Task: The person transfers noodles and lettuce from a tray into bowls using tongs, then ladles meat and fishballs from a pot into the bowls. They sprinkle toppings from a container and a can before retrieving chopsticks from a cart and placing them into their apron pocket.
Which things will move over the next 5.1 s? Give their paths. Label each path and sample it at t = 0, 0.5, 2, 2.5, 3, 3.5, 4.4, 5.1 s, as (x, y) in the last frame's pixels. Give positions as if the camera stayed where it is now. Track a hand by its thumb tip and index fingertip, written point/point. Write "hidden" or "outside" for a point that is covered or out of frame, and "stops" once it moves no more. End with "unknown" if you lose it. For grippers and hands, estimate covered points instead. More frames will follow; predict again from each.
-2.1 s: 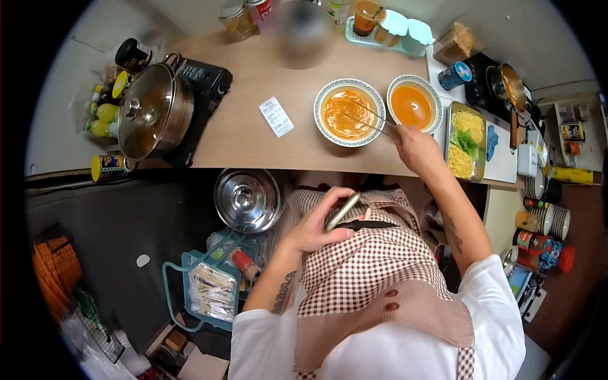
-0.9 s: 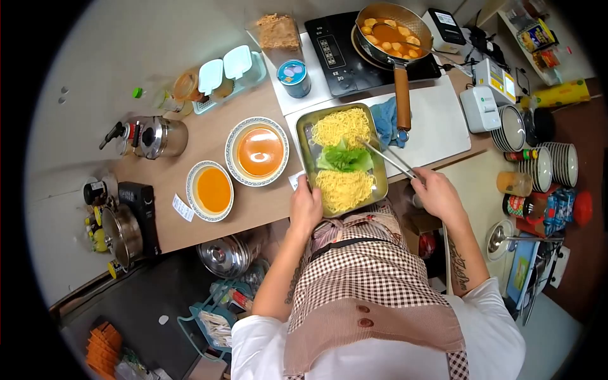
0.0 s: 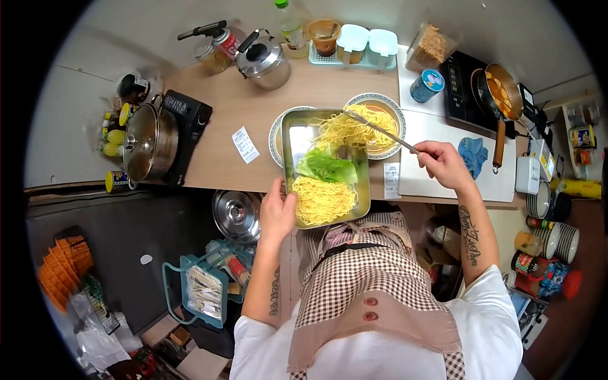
metal tongs: (385, 132) (409, 128) (415, 121) (398, 126) (415, 110) (421, 123) (414, 129) (399, 122)
rectangular metal tray: (326, 168) (341, 151) (352, 161) (362, 157) (355, 157) (356, 155) (354, 164) (359, 163)
portion of yellow noodles: (353, 130) (374, 120) (373, 122) (386, 122) stops
portion of yellow noodles: (323, 199) (341, 183) (353, 192) (361, 188) (355, 186) (356, 185) (353, 193) (358, 193)
green lettuce leaf: (324, 163) (341, 145) (354, 153) (367, 151) (362, 146) (364, 145) (362, 153) (366, 153)
left hand: (291, 192)/(285, 179) (301, 182)/(293, 171) (311, 195)/(302, 183) (317, 192)/(309, 180) (312, 193)/(305, 182) (312, 193)/(306, 180) (311, 199)/(305, 187) (316, 198)/(308, 186)
right hand: (419, 156)/(412, 153) (434, 136)/(433, 133) (444, 131)/(440, 127) (432, 133)/(428, 127) (449, 124)/(443, 116) (451, 133)/(446, 123) (448, 134)/(443, 126) (434, 128)/(433, 127)

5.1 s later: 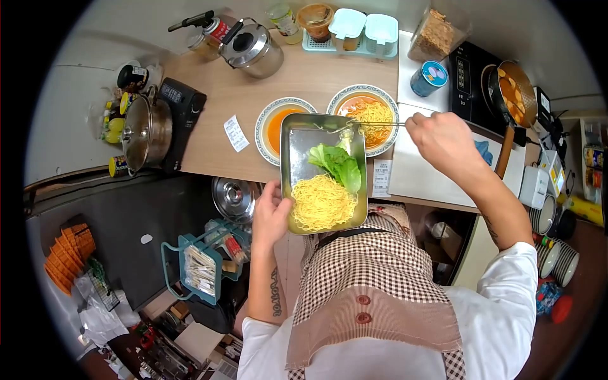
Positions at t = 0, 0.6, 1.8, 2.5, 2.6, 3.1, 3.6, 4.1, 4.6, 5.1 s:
metal tongs: (382, 123) (403, 122) (394, 138) (394, 129) (393, 131) (388, 132) (395, 129) (340, 163) (286, 148) (288, 150)
rectangular metal tray: (324, 173) (321, 174) (289, 175) (277, 176) (274, 176) (270, 171) (265, 170) (256, 152) (248, 141) (225, 129)
portion of yellow noodles: (373, 120) (374, 120) (365, 122) (358, 122) (354, 123) (351, 123) (350, 124) (309, 133) stops
portion of yellow noodles: (323, 202) (320, 204) (303, 205) (298, 201) (297, 201) (294, 195) (290, 193) (285, 166) (280, 144) (276, 145)
green lettuce leaf: (333, 161) (331, 163) (303, 159) (287, 159) (284, 159) (279, 153) (273, 153) (262, 130) (251, 117) (247, 121)
left hand: (289, 198)/(285, 184) (285, 202)/(281, 187) (259, 211)/(256, 197) (252, 213)/(249, 202) (249, 213)/(247, 201) (246, 206)/(243, 194) (243, 207)/(240, 196) (243, 186)/(237, 178) (241, 170)/(234, 163) (223, 161)/(216, 156)
right hand: (422, 133)/(422, 132) (444, 133)/(443, 131) (424, 145)/(423, 144) (415, 142)/(415, 139) (422, 146)/(423, 144) (413, 144)/(416, 141) (423, 144)/(422, 136) (379, 168)/(377, 157) (318, 154)/(319, 160) (317, 148)/(317, 148)

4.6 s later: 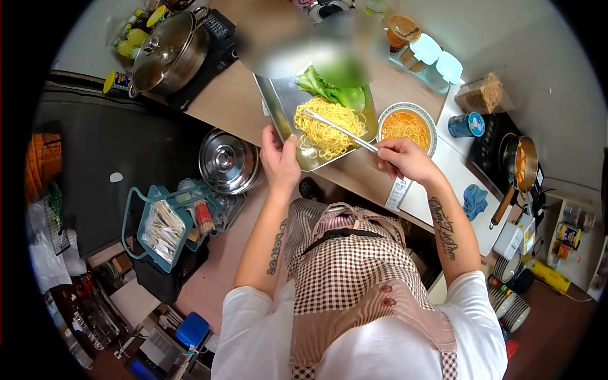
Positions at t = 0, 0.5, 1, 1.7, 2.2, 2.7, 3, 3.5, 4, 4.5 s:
metal tongs: (347, 133) (346, 136) (367, 129) (367, 122) (355, 103) (380, 123) (358, 105) (360, 111) (366, 107) (370, 106)
rectangular metal tray: (313, 109) (283, 86) (270, 72) (276, 70) (283, 68) (280, 69) (286, 70) stops
portion of yellow noodles: (330, 126) (323, 125) (330, 114) (326, 109) (334, 119) (337, 124) stops
green lettuce leaf: (329, 87) (311, 89) (295, 72) (301, 69) (310, 70) (305, 74) (314, 74) stops
left hand: (292, 136)/(284, 125) (265, 118)/(257, 110) (256, 104)/(246, 98) (260, 100)/(249, 93) (266, 100)/(255, 92) (262, 102)/(251, 93) (267, 102)/(255, 92) (269, 104)/(258, 94) stops
right hand: (380, 152)/(374, 158) (380, 146)/(375, 146) (394, 135)/(393, 129) (405, 127)/(405, 128) (388, 111)/(392, 111) (419, 130)/(417, 129) (395, 114)/(397, 112) (397, 118)/(399, 116) (397, 117)/(404, 118) (410, 117)/(413, 118)

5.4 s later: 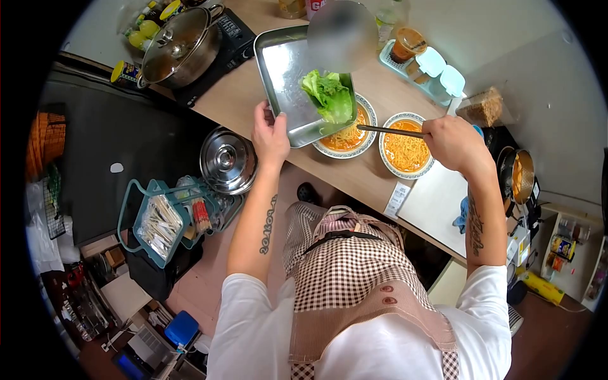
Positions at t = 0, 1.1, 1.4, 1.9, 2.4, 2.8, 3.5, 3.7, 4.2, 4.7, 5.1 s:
metal tongs: (394, 131) (377, 130) (372, 132) (376, 131) (378, 125) (367, 134) (376, 156) (396, 142) (368, 127) (375, 124) (378, 112)
rectangular metal tray: (304, 85) (256, 134) (262, 143) (265, 148) (268, 150) (277, 150) (292, 146) (289, 149) (283, 156) stops
portion of yellow noodles: (346, 135) (339, 124) (339, 124) (340, 124) (339, 124) (342, 123) (339, 133) stops
green lettuce leaf: (328, 94) (286, 133) (293, 144) (295, 150) (299, 153) (307, 155) (323, 149) (339, 131) (337, 120) (337, 119) (337, 113)
green lettuce leaf: hidden hidden hidden hidden hidden hidden hidden (314, 154) (310, 159) stops
left hand: (281, 114)/(272, 103) (239, 175)/(231, 166) (245, 184)/(238, 174) (247, 189)/(240, 178) (250, 188)/(243, 176) (257, 187)/(250, 175) (271, 181)/(262, 171) (269, 182)/(260, 173) (264, 189)/(256, 179) stops
right hand: (431, 135)/(434, 138) (402, 141)/(404, 143) (398, 145)/(398, 146) (404, 144)/(405, 144) (410, 138)/(409, 137) (393, 146)/(393, 143) (418, 172)/(417, 167) (439, 161)/(437, 154) (402, 133)/(404, 132) (410, 129)/(410, 129) (414, 118)/(416, 121)

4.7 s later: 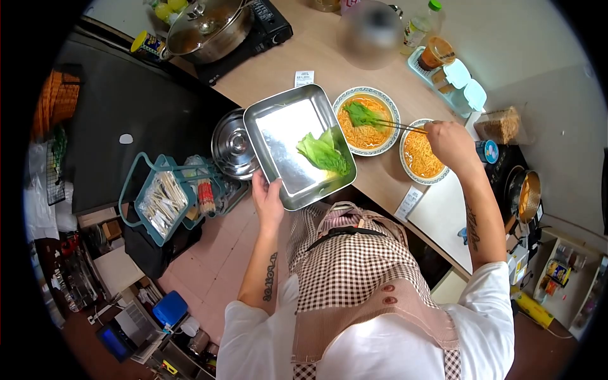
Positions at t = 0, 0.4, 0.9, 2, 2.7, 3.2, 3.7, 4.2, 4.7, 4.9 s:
metal tongs: (401, 126) (406, 115) (412, 112) (416, 119) (396, 155) (460, 172) (472, 161) (469, 162) (450, 160) (464, 166)
rectangular metal tray: (300, 147) (303, 145) (303, 143) (296, 140) (322, 137) (372, 129) (370, 133) (373, 135) (385, 144) (379, 144)
green lettuce leaf: (324, 153) (326, 152) (327, 151) (320, 143) (345, 143) (410, 134) (437, 146) stops
green lettuce leaf: hidden hidden hidden hidden hidden (377, 142) (375, 145) (378, 147) (403, 158) (409, 152)
left hand: (277, 179)/(269, 167) (279, 176)/(271, 163) (281, 176)/(273, 164) (274, 173)/(265, 162) (296, 168)/(287, 156) (340, 150)/(333, 138) (339, 155)/(332, 142) (343, 159)/(336, 145) (354, 161)/(347, 145) (348, 161)/(341, 146)
right hand: (434, 135)/(434, 135) (440, 125)/(441, 128) (442, 127)/(444, 128) (454, 131)/(456, 133) (428, 171)/(427, 163) (486, 202)/(486, 196) (490, 176)/(490, 178) (485, 180)/(485, 181) (478, 168)/(478, 170) (497, 182)/(495, 181)

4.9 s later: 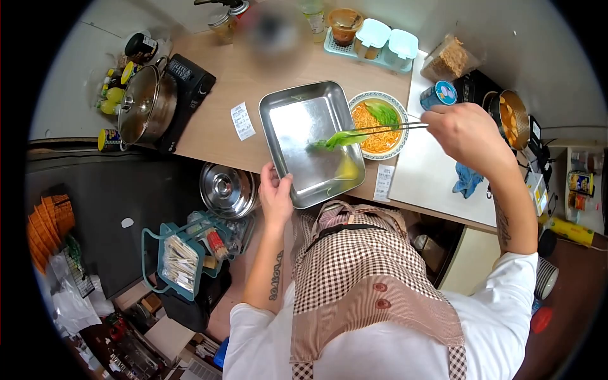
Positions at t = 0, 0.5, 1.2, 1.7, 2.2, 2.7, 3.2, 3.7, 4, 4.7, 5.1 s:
metal tongs: (391, 128) (426, 131) (421, 142) (420, 282) (430, 347) outside outside outside outside outside outside
rectangular metal tray: (312, 144) (308, 144) (332, 156) (423, 219) (448, 303) (396, 379) outside outside outside outside outside
green lettuce leaf: (340, 140) (384, 117) (386, 117) (386, 117) (386, 117) (386, 117) hidden hidden hidden hidden hidden
left hand: (288, 174)/(279, 163) (283, 175)/(275, 164) (299, 182)/(295, 169) (390, 226)/(391, 210) (428, 303)/(435, 295) (390, 374)/(398, 372) outside outside outside outside outside
right hand: (439, 127)/(439, 126) (452, 142)/(454, 144) (440, 170)/(444, 163) (427, 312)/(429, 307) (424, 364)/(426, 364) outside outside outside outside outside outside

